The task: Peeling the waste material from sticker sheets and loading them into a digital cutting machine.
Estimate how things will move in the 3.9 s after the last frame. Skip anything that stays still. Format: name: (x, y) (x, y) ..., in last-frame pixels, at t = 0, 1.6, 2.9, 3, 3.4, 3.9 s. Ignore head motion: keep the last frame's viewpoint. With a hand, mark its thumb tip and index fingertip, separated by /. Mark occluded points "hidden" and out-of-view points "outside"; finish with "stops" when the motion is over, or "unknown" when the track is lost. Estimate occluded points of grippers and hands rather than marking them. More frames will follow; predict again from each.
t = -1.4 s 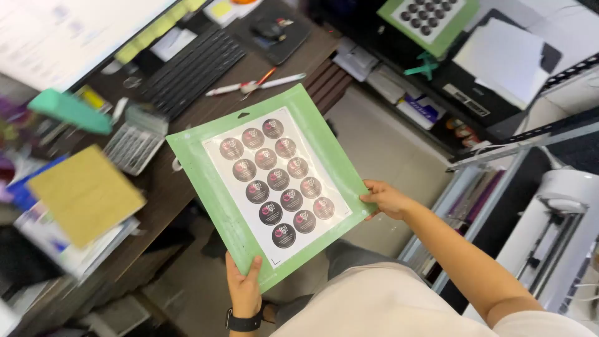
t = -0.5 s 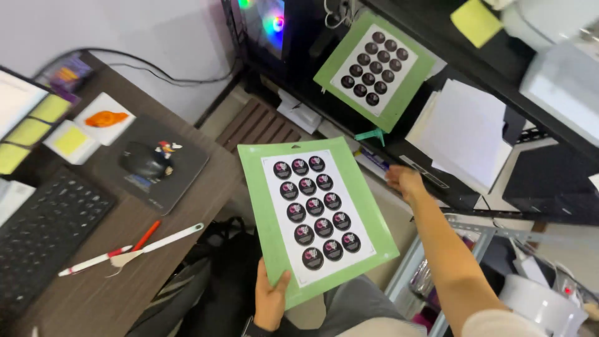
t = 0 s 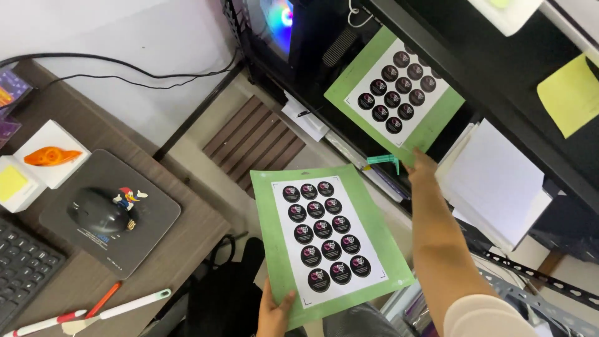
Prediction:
green cutting mat with sticker sheet: (326, 236) (327, 106) hidden hidden hidden hidden
green cutting mat with sticker sheet: (402, 86) (330, 98) hidden hidden hidden hidden
left hand: (292, 289)/(278, 268) (282, 257)/(282, 248) outside outside outside unknown
right hand: (415, 146)/(419, 153) (350, 157)/(358, 145) outside unknown

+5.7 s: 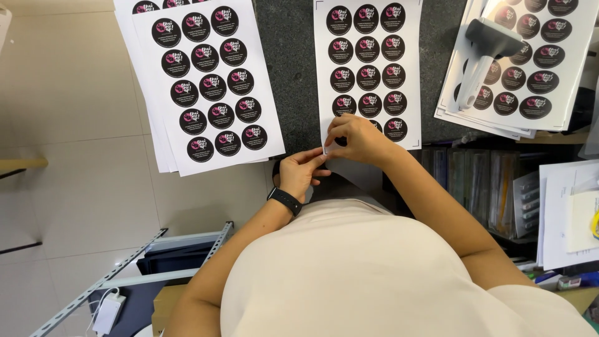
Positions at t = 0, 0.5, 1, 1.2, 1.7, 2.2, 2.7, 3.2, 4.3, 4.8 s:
sheet of round black stickers: (368, 76) (371, 75) (382, 82) (380, 83) (363, 79) (349, 74) (365, 66) (349, 59) (279, 103) (219, 103)
white waste film with round holes: hidden hidden (333, 141) (348, 123) (385, 81) (374, 75) (374, 70) (395, 69) (438, 72) (462, 15)
left hand: (325, 157)/(322, 148) (326, 158)/(323, 149) (321, 152)/(319, 150) (315, 150)/(317, 149) (280, 133)/(293, 123) (263, 112)/(271, 103) (333, 128)/(318, 106) (319, 121)/(298, 80) (211, 133)/(210, 119) (176, 162)/(165, 149)
right hand: (325, 158)/(329, 145) (326, 155)/(330, 146) (339, 137)/(342, 134) (361, 115)/(363, 112) (435, 65)/(436, 63) (432, 59)/(422, 56) (425, 62)/(397, 65) (432, 79)/(458, 37) (529, 48)/outside outside

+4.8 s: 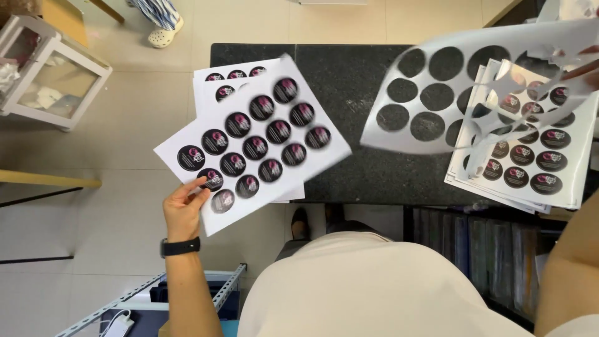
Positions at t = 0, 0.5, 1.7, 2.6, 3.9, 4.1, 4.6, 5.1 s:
sheet of round black stickers: (255, 147) (252, 131) stops
white waste film with round holes: (468, 95) hidden (377, 126) (384, 128) (390, 127) (526, 17) outside outside
left hand: (211, 191)/(205, 178) (276, 197)/(256, 185) (314, 122)/(347, 118) (335, 163)/(324, 127) (372, 142)/(371, 132) (363, 145)/(366, 141) (338, 165)/(339, 164) (379, 156)/(381, 159)

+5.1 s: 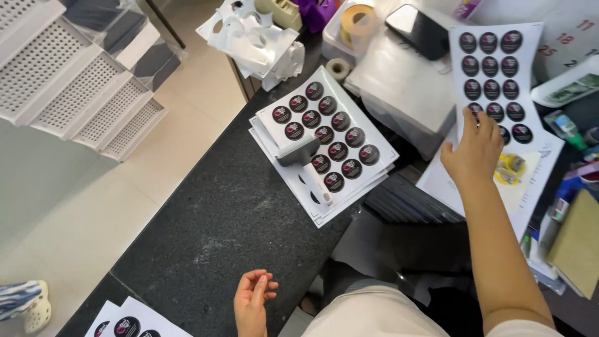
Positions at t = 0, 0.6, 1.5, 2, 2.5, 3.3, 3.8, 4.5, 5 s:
sheet of round black stickers: (492, 89) (480, 63) (235, 260) (234, 263) (233, 261) (235, 260) (234, 262) (237, 259) (242, 259)
white waste film with round holes: hidden hidden hidden hidden hidden hidden hidden (255, 307) (252, 253)
left hand: (262, 273)/(267, 270) (263, 310)/(268, 305) (257, 336)/(258, 320) outside/(259, 331) outside/(255, 328) outside/(255, 330) outside/(255, 331) outside outside
right hand: (447, 141)/(463, 109) (493, 106)/(490, 99) outside outside outside outside/(254, 336) outside (258, 294)/(254, 291) (254, 224)/(255, 224)

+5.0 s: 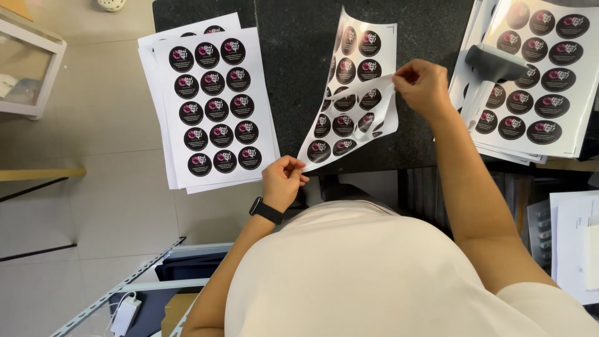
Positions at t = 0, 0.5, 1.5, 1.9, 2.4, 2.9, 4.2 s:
sheet of round black stickers: (351, 97) (340, 88) (347, 92) (346, 92) (347, 91) (344, 91) (356, 103)
white waste film with round holes: (363, 101) (363, 94) (329, 119) (327, 116) (327, 118) (323, 114) (379, 89)
left hand: (299, 169)/(305, 168) (277, 151)/(288, 148) (333, 153)/(323, 159) (331, 153)/(325, 158) (331, 159)/(332, 151) (340, 152)/(326, 151) (334, 160)/(328, 133)
right hand: (394, 80)/(395, 79) (408, 73)/(407, 65) (356, 134)/(344, 131) (339, 151)/(347, 147) (336, 167)/(337, 145) (346, 143)/(348, 141) (411, 88)/(406, 81)

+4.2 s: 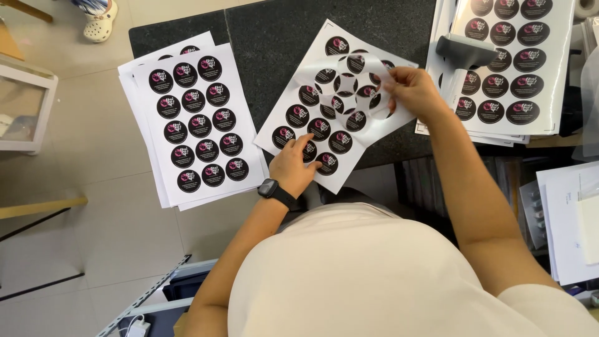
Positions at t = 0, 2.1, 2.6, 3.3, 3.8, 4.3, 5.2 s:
sheet of round black stickers: (333, 106) (332, 127) (287, 101) (200, 124) stops
white waste film with round holes: (356, 89) hidden hidden outside (250, 102) (233, 112) (339, 62)
left hand: (319, 163)/(311, 137) (320, 139)/(292, 101) (260, 120)/(241, 105) (245, 103)/(301, 91) (184, 99)/(252, 48) (143, 123)/(198, 59) (246, 147)/(252, 134)

